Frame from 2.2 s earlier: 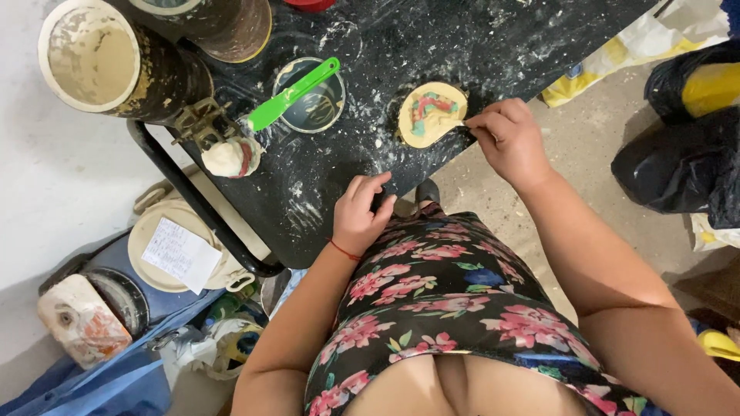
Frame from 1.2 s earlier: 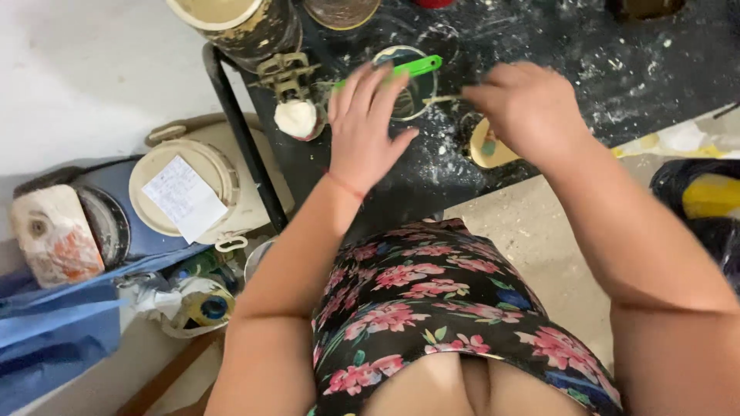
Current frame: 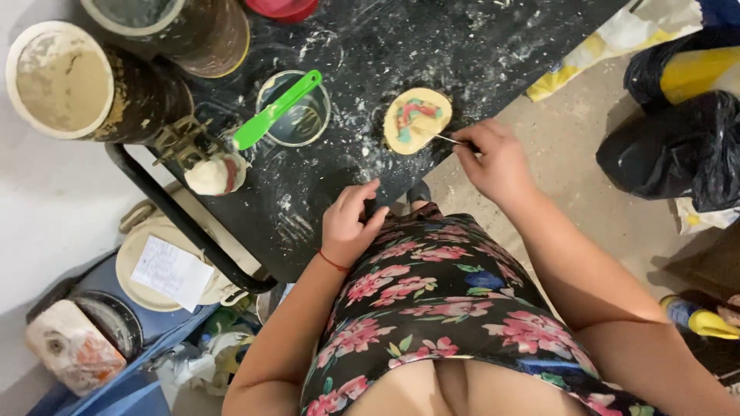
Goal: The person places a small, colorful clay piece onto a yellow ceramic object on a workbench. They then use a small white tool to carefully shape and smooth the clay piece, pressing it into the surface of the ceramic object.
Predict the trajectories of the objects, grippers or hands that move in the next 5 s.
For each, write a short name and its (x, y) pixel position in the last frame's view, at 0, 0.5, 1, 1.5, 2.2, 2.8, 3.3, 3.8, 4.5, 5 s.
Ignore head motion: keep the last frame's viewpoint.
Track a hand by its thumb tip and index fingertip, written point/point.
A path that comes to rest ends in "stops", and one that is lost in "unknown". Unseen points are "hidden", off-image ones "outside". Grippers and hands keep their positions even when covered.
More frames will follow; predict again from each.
small white-tipped metal sculpting spatula: (472, 147) (470, 126) (472, 123) (472, 123) (470, 126) (463, 140) (463, 130) (457, 131) (464, 129) (464, 133)
right hand: (458, 148)/(454, 137) (452, 133)/(450, 122) (461, 126)/(459, 117) (455, 128)/(451, 121) (460, 130)/(458, 121) (449, 142)/(447, 135) (449, 133)/(450, 126) (445, 131)/(444, 124) (450, 131)/(451, 123) (453, 133)/(451, 125)

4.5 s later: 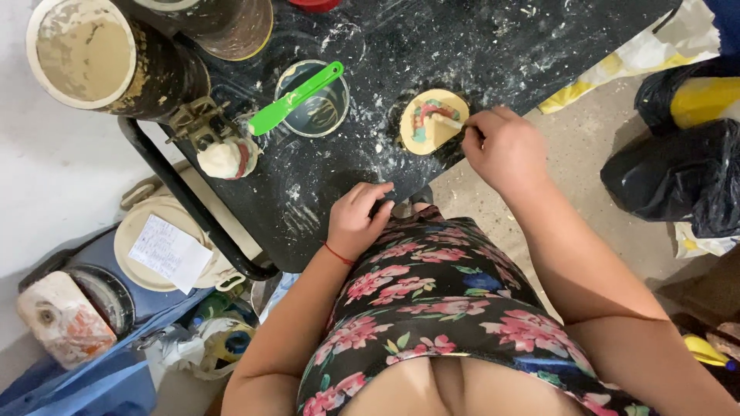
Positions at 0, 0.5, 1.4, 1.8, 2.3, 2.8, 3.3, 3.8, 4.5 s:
small white-tipped metal sculpting spatula: (481, 133) (481, 137) (508, 143) (512, 126) (512, 136) (485, 86) (503, 63) (498, 87) (476, 103)
left hand: (390, 202)/(392, 188) (391, 201)/(393, 188) (391, 201)/(394, 189) (391, 201)/(395, 189) (392, 200)/(394, 189) (422, 169)/(383, 129) (472, 160)/(407, 84) (389, 144)/(397, 85) (413, 157)/(424, 125)
right hand: (467, 134)/(468, 126) (469, 136)/(468, 128) (494, 142)/(491, 133) (496, 124)/(491, 113) (500, 138)/(495, 129) (477, 78)/(475, 86) (499, 58)/(490, 63) (493, 80)/(485, 85) (447, 113)/(464, 113)

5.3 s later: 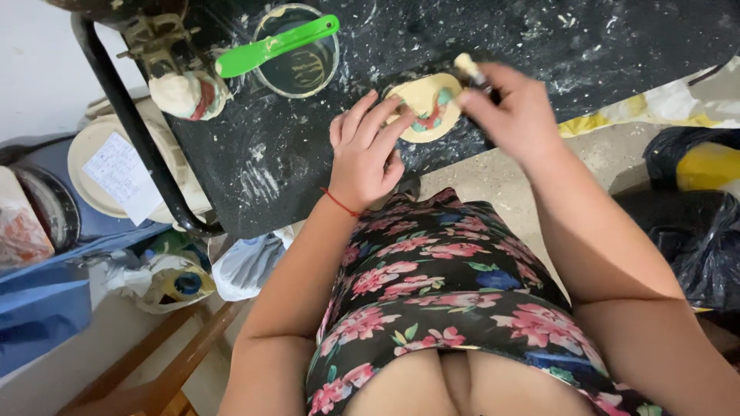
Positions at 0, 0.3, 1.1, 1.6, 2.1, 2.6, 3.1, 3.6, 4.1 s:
small white-tipped metal sculpting spatula: (490, 88) (511, 95) (494, 142) (446, 170) (355, 92) (338, 48) (344, 85) (501, 111) (495, 102)
left hand: (391, 152)/(411, 117) (394, 150)/(420, 122) (395, 153)/(412, 117) (342, 171)/(359, 138) (332, 83)/outside (326, 99)/outside (320, 94)/outside (360, 182)/(357, 146) (366, 197)/(371, 166)
right hand: (457, 94)/(466, 73) (496, 98)/(496, 88) (477, 136)/(471, 131) (432, 166)/(431, 160) (354, 100)/(341, 84) (395, 76)/(363, 65) (363, 88)/(361, 90) (489, 110)/(490, 100) (480, 95)/(476, 84)

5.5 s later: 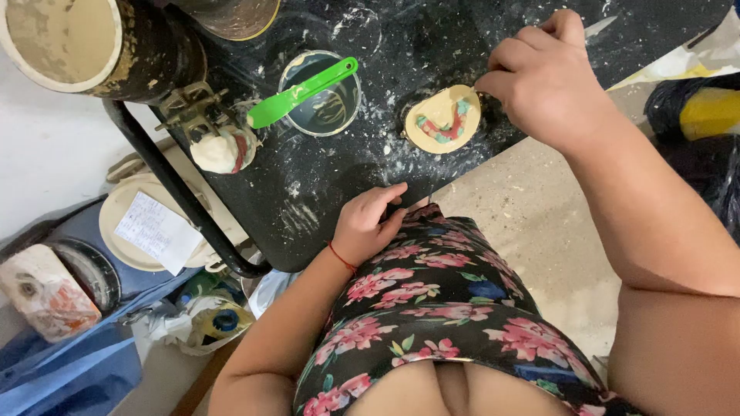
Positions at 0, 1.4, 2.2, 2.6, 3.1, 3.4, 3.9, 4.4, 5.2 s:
small white-tipped metal sculpting spatula: (532, 65) (514, 117) (511, 99) (530, 108) (517, 107) (521, 132) (518, 140) (498, 132) (499, 139)
left hand: (402, 210)/(406, 186) (402, 205)/(411, 191) (454, 178)/(382, 110) (454, 179)/(409, 71) (426, 206)/(407, 162) (424, 209)/(412, 176) (417, 209)/(410, 179) stops
right hand: (500, 69)/(481, 83) (497, 120)/(498, 109) (505, 84)/(496, 91) (514, 109)/(513, 101) (501, 105)/(496, 99) (505, 133)/(500, 129) (505, 141)/(500, 133) (484, 137)/(483, 134) (483, 142)/(483, 140)

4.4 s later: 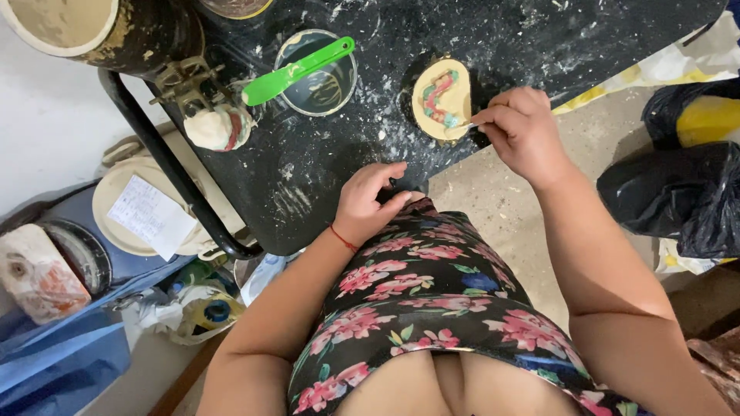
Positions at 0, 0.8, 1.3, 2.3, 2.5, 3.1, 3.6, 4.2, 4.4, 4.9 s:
round yellow plaster dental mold with pink and teal arch: (443, 99) (443, 99) (443, 99) (443, 99) (443, 99) (443, 99) (443, 99) (436, 110) (425, 116) (422, 117)
small white-tipped metal sculpting spatula: (493, 119) (494, 125) (504, 120) (506, 101) (507, 98) (514, 104) (521, 73) (495, 62) (498, 94) (471, 54)
left hand: (410, 193)/(405, 166) (406, 190)/(407, 167) (406, 191)/(407, 170) (406, 190)/(407, 172) (407, 190)/(407, 172) (406, 188)/(408, 172) (408, 184)/(408, 165) (419, 168)/(407, 157) (392, 161)/(377, 147) (382, 172)/(372, 160)
right hand: (479, 124)/(478, 120) (478, 128)/(477, 126) (486, 124)/(486, 122) (496, 105)/(490, 100) (495, 100)/(489, 95) (494, 109)/(495, 106) (503, 76)/(499, 63) (484, 53)/(475, 72) (490, 88)/(481, 104) (459, 64)/(451, 59)

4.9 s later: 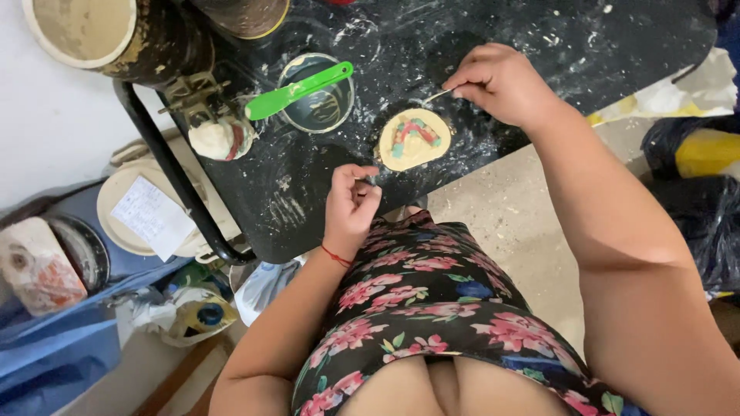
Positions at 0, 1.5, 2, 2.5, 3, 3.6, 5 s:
small white-tipped metal sculpting spatula: (465, 83) (476, 107) (491, 139) (484, 171) (448, 172) (462, 182) (463, 167)
left hand: (375, 189)/(366, 178) (375, 199)/(377, 191) (376, 203)/(379, 197) (391, 234)/(393, 219) (385, 233)/(389, 220) (383, 234)/(388, 223) (382, 165)/(376, 154)
right hand: (453, 92)/(446, 87) (469, 107)/(457, 110) (479, 144)/(470, 137) (467, 170)/(462, 160) (438, 174)/(436, 162) (454, 181)/(450, 170) (446, 166)/(447, 157)

